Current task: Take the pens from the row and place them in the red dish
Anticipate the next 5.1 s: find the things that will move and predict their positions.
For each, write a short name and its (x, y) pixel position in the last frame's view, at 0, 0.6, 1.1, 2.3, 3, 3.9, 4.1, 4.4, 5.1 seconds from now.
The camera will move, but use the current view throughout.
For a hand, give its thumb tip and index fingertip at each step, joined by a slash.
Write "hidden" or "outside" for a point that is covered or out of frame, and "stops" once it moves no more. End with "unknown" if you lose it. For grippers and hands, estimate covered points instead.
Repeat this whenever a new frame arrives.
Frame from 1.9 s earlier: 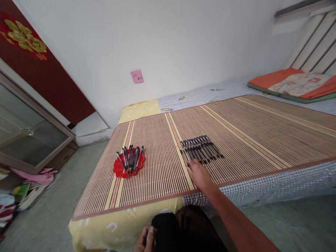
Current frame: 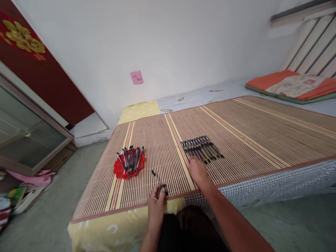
black gel pen barrel: (159, 182) (159, 182) (165, 178) (171, 203) (178, 211) (184, 208) stops
thin pen refill with tip: hidden (180, 160) (172, 167) (188, 193) (196, 187) hidden hidden hidden hidden
left hand: (166, 187)/(166, 186) (166, 187)/(166, 189) (173, 185)/(172, 184) (182, 212)/(184, 211) (183, 217)/(188, 214) (187, 221)/(190, 219) (188, 223)/(190, 223) (189, 224)/(190, 226) (188, 221)/(189, 221)
right hand: (190, 162)/(190, 162) (186, 165)/(183, 162) (173, 178)/(171, 177) (190, 175)/(188, 177) (208, 171)/(203, 169) (188, 184)/(183, 183) (185, 187)/(179, 186) (184, 188)/(184, 190) (186, 180)/(183, 182)

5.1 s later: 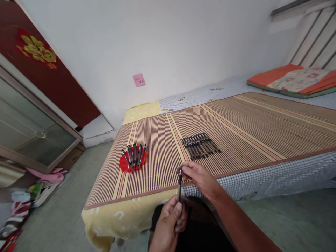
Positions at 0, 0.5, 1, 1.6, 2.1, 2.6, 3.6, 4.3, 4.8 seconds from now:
black gel pen barrel: (180, 190) (180, 190) (180, 190) (180, 190) (180, 191) (174, 189) (170, 187) (174, 192) (173, 190)
black pen cap: hidden hidden hidden hidden hidden (181, 142) hidden (180, 163) (174, 171)
left hand: (183, 202)/(185, 204) (183, 202)/(184, 205) (183, 203)/(185, 205) (184, 203)/(185, 205) (184, 202)/(185, 205) (179, 198)/(181, 198) (174, 196)/(175, 196) (173, 199)/(174, 207) (172, 201)/(175, 209)
right hand: (181, 168)/(179, 171) (181, 168)/(179, 172) (181, 168)/(178, 172) (180, 172)/(178, 174) (179, 172)/(178, 174) (174, 166)/(174, 171) (178, 147)/(176, 148) (178, 166)/(179, 164) (174, 175)/(173, 172)

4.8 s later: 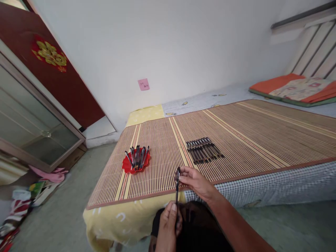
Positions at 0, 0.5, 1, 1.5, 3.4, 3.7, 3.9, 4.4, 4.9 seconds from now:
black gel pen barrel: (177, 193) (176, 197) (158, 187) (126, 163) (128, 157) (128, 158) (127, 157) (127, 161) (127, 161)
black pen cap: (178, 173) (175, 182) (158, 177) hidden hidden hidden hidden hidden hidden
left hand: (176, 203)/(178, 213) (177, 205)/(178, 211) (159, 197)/(160, 198) (129, 164)/(129, 166) (135, 164)/(134, 164) (130, 161)/(127, 165) (128, 161)/(124, 163) (127, 158)/(125, 161) (174, 222)/(173, 232)
right hand: (178, 178)/(177, 174) (176, 188)/(174, 185) (180, 199)/(181, 208) (176, 207)/(176, 215) stops

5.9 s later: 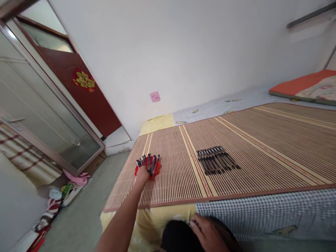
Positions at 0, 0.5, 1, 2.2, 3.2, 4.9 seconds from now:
left hand: (149, 171)/(149, 172) (152, 170)/(151, 172) (148, 174)/(149, 174) (152, 170)/(151, 169) (154, 162)/(151, 164) unknown

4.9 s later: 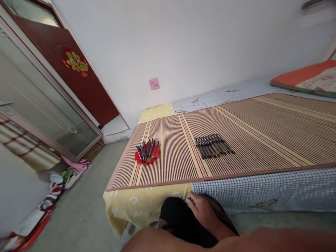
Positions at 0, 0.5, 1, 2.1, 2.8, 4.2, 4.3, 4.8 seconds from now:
black gel pen barrel: hidden hidden (210, 159) (195, 140) (178, 135) (175, 135) stops
thin pen refill with tip: hidden hidden hidden hidden hidden (193, 152) (192, 151) (181, 149)
right hand: (188, 199)/(188, 204) (191, 195)/(191, 201) (194, 195)/(193, 200) (202, 158)/(203, 157) (202, 154)/(200, 152) (197, 155)/(197, 156) (194, 153)/(194, 155) (186, 151)/(186, 154)

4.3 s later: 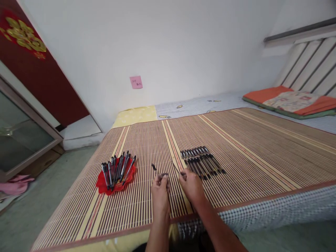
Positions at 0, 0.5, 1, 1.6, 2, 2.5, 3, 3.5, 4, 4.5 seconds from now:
black gel pen barrel: (158, 175) (158, 173) (158, 168) (171, 164) (177, 169) (190, 168) (192, 169) (195, 169) (201, 169) (190, 171)
thin pen refill with tip: (178, 170) (166, 171) (167, 166) (173, 170) (181, 163) (186, 156) (187, 155) (190, 156) (186, 160) hidden
left hand: (169, 174)/(166, 176) (169, 174)/(167, 172) (169, 173)/(166, 170) (174, 176)/(172, 176) (168, 171)/(172, 176) (176, 174)/(179, 172) (176, 175)/(178, 171) (177, 176)/(179, 173) (179, 175)/(182, 179) (174, 173)/(178, 179)
right hand: (181, 174)/(180, 176) (172, 175)/(171, 178) (166, 159)/(162, 158) (173, 163)/(170, 164) (185, 152)/(184, 152) (197, 144)/(195, 145) (198, 144)/(196, 144) (200, 144)/(196, 143) (191, 148)/(187, 147) (182, 157)/(176, 155)

